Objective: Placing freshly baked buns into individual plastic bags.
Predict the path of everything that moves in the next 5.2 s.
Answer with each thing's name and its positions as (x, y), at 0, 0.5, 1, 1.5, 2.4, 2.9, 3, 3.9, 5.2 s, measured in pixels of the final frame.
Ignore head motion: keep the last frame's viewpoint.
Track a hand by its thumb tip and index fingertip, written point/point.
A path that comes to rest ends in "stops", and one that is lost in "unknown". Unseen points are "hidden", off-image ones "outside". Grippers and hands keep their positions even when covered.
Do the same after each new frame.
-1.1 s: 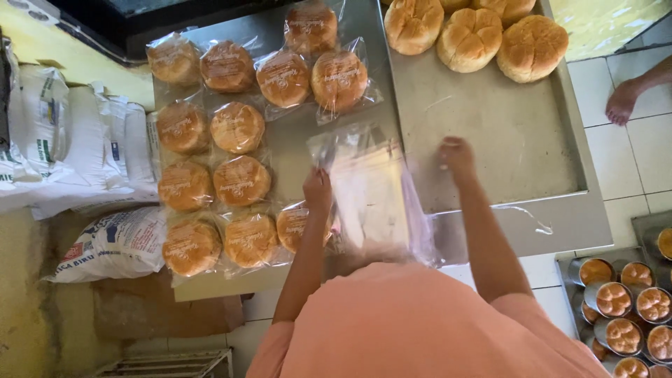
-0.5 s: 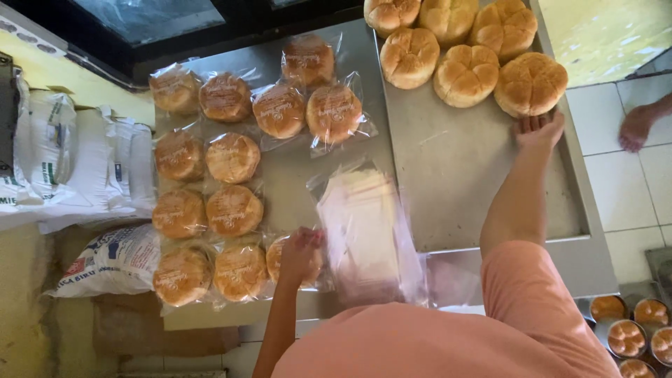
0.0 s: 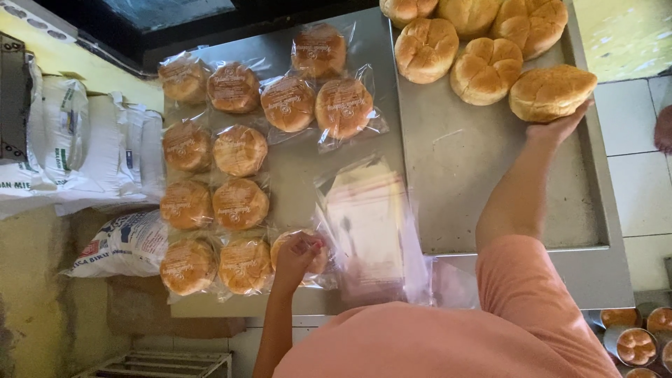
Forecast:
round golden bun: (552, 92) (555, 116) (463, 218) (399, 242) (368, 269) (374, 267) (374, 267) (363, 255) (360, 229)
clear plastic bag: (368, 223) (368, 223) (376, 234) (364, 238) (350, 215) (346, 201) (349, 200) (362, 184) (373, 173)
left hand: (320, 246)/(319, 243) (319, 245)/(318, 240) (320, 239)/(314, 233) (311, 251)/(306, 250) (316, 265)/(315, 256) (342, 324)/(333, 265) (344, 322)/(332, 264) (347, 292)/(351, 273) (353, 286)/(335, 259)
right hand: (593, 105)/(580, 83) (592, 140)/(578, 107) (507, 229)/(487, 198) (440, 248)/(401, 231) (394, 260)/(362, 249) (399, 253)/(368, 243) (399, 254)/(367, 242) (396, 240)/(370, 233) (383, 240)/(353, 221)

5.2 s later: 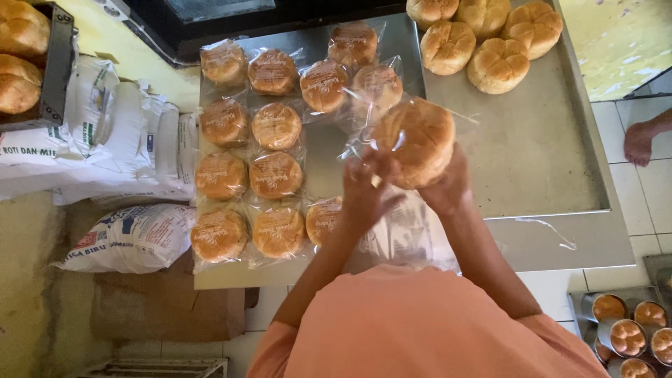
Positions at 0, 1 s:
round golden bun: (413, 142) (400, 163)
clear plastic bag: (399, 132) (398, 157)
left hand: (404, 194)/(394, 162) (370, 175)/(359, 153)
right hand: (445, 131)/(418, 117) (471, 116)/(426, 116)

